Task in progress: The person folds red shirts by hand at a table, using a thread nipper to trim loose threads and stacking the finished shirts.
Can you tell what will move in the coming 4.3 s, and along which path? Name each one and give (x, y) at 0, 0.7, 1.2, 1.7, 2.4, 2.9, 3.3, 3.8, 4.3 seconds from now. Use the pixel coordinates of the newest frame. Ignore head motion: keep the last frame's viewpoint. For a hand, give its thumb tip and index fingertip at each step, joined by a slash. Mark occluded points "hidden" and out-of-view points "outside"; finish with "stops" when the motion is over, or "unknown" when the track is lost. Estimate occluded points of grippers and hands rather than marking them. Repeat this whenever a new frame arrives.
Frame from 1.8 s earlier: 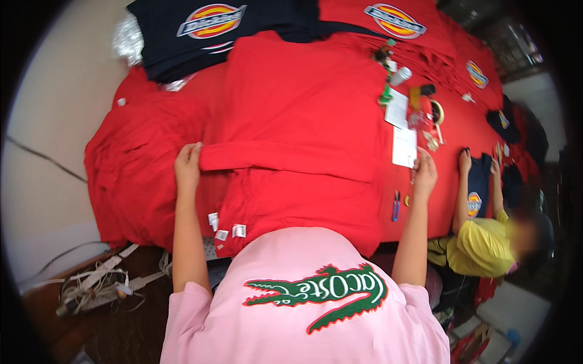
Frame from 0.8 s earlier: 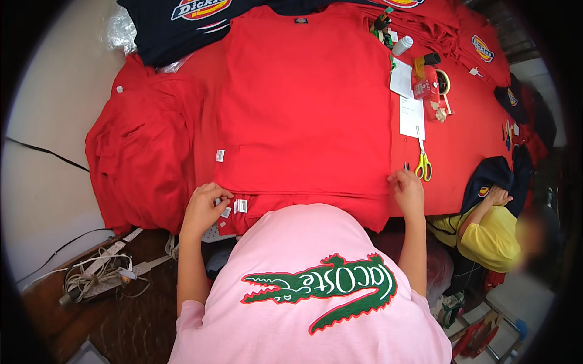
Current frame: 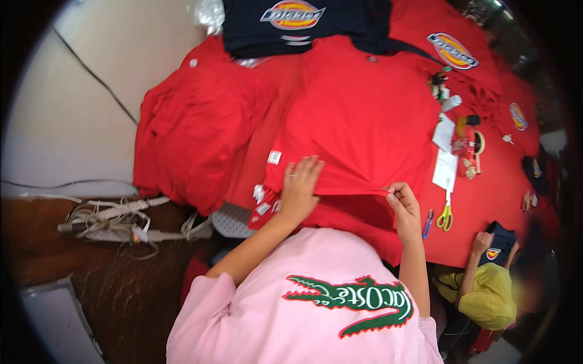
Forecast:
red Dickies tank top: (351, 132) (388, 134) (344, 152) (328, 201) (538, 170) (487, 190) (495, 133) (366, 146) (361, 140)
left hand: (316, 193)/(323, 163) (394, 170)/(408, 173) (339, 173)/(337, 134) (342, 259)/(381, 202) unknown
right hand: (391, 196)/(392, 192) (401, 146)/(429, 123) (426, 162)/(396, 155) (444, 181)/(440, 178) unknown

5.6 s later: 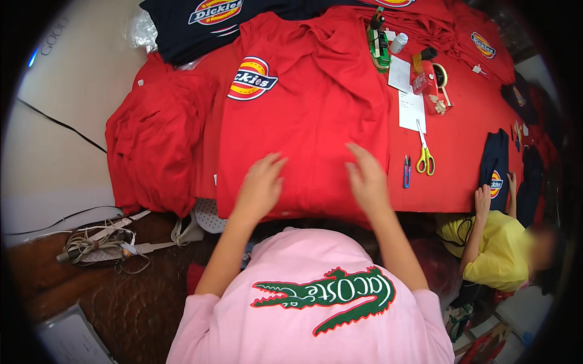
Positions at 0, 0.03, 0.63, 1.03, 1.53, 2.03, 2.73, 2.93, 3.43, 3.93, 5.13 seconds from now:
red Dickies tank top: (305, 127) (305, 127) (304, 116) (312, 118) (313, 122) (305, 127) (306, 131) (308, 133) (310, 135) (314, 133) (303, 142)
blue thread nipper: (406, 173) (406, 173) (406, 173) (406, 173) (408, 175) (344, 117) (349, 109) (337, 115) (338, 114) (367, 114) (402, 161)
left hand: (270, 187)/(271, 168) (286, 179)/(289, 158) (274, 145)/(260, 120) (301, 118)/(297, 92) (315, 105)/(318, 96) (309, 119)/(314, 113) (306, 125)/(313, 117) (306, 125)/(315, 118) (307, 123)/(316, 116) (310, 123)/(318, 117) (285, 174)/(243, 139)
right hand: (359, 173)/(359, 157) (337, 169)/(337, 149) (358, 141)/(368, 121) (357, 121)/(367, 101) (408, 181)/(415, 177) (342, 125)/(345, 115) (337, 118)/(343, 111) (332, 124)/(338, 117) (333, 122)/(339, 117) (359, 118)/(363, 113) (270, 143)/(258, 129)

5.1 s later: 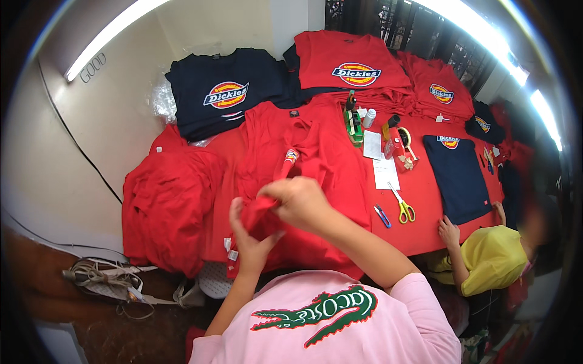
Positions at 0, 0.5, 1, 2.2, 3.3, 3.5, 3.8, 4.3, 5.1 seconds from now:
red Dickies tank top: (296, 214) (365, 246) (306, 135) (301, 209) stops
left hand: (286, 232)/(253, 206) (288, 291)/(304, 275) (168, 221)/(163, 218) (278, 243)/(276, 224) (300, 207)/(296, 182) (283, 177)/(271, 154) (281, 157)/(268, 138) (299, 157)/(295, 152) (297, 176)/(292, 170)
right hand: (275, 205)/(267, 195) (530, 196)/(530, 173) (454, 151)/(456, 146) (379, 234)/(380, 223) (312, 199)/(311, 179) (321, 181)/(328, 159) (324, 176)/(329, 158) (331, 176)/(329, 163) (366, 236)/(372, 234)

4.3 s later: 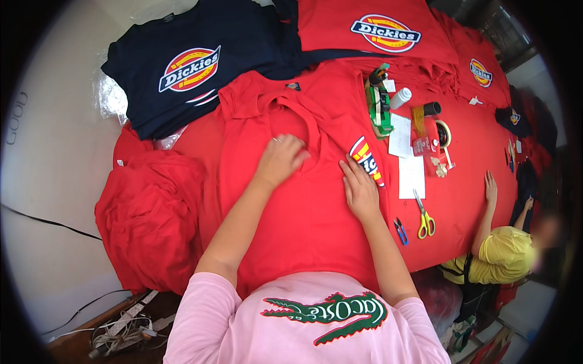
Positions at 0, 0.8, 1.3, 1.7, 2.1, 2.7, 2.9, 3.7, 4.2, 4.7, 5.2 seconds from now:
red Dickies tank top: (301, 191) (306, 189) (311, 205) (308, 220) (307, 221) (308, 223) (308, 224) (306, 226) (309, 194) (312, 181) (307, 182)
blue thread nipper: (401, 231) (401, 231) (399, 226) (368, 232) (329, 258) (349, 253) (337, 260) (344, 255) (401, 213) (401, 230) (401, 230)
left hand: (302, 150)/(296, 142) (300, 180)/(292, 172) (302, 217)/(291, 211) (297, 244)/(290, 246) (302, 252)/(300, 255) (306, 249)/(307, 258) (305, 252)/(307, 261) (305, 257)/(309, 266) (283, 88)/(274, 71) (299, 266)/(299, 252) (264, 277)/(263, 280)
right hand: (346, 178)/(343, 161) (380, 249)/(387, 246) (401, 227)/(408, 221) (371, 224)/(367, 220) (316, 260)/(318, 250) (333, 257)/(332, 248) (325, 266)/(324, 256) (333, 259)/(331, 254) (392, 215)/(396, 211) (366, 262)/(374, 242) (382, 252)/(382, 252)

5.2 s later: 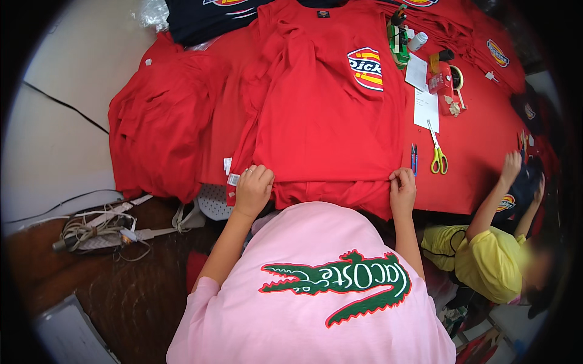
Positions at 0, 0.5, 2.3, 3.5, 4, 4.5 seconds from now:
red Dickies tank top: (323, 114) (331, 118) hidden (313, 128) (313, 156) (316, 146)
left hand: (269, 179)/(268, 179) (299, 179)/(305, 165) unknown
right hand: (395, 177)/(395, 175) (347, 210)/(345, 198) unknown

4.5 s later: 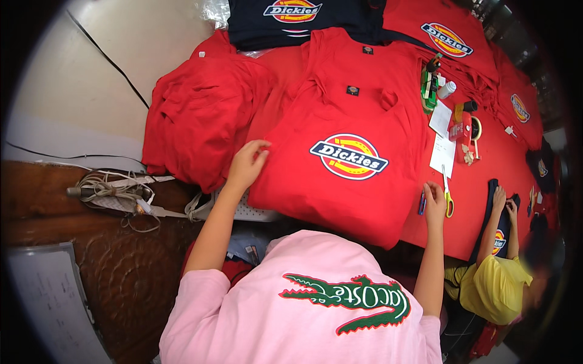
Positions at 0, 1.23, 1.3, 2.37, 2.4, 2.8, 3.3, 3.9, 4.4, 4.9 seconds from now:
red Dickies tank top: (337, 168) (348, 120) (348, 121) (346, 127) (346, 126) (344, 117) (348, 120) (337, 143) (335, 131) (350, 102)
left hand: (268, 153)/(266, 145) (283, 56)/(280, 54) (288, 52)/(282, 51) (301, 49)/(320, 63) (299, 47)/(318, 60) (277, 33)/(316, 52) (338, 102)/(341, 88) (357, 166)/(369, 129) (352, 145)/(363, 116) (244, 18)/(301, 23)
right hand: (424, 184)/(424, 186) (425, 92)/(424, 88) (425, 92)/(423, 89) (407, 78)/(393, 83) (410, 76)/(395, 79) (425, 68)/(398, 73) (388, 106)/(385, 95) (376, 173)/(355, 145) (360, 144)/(352, 121) (440, 63)/(425, 63)

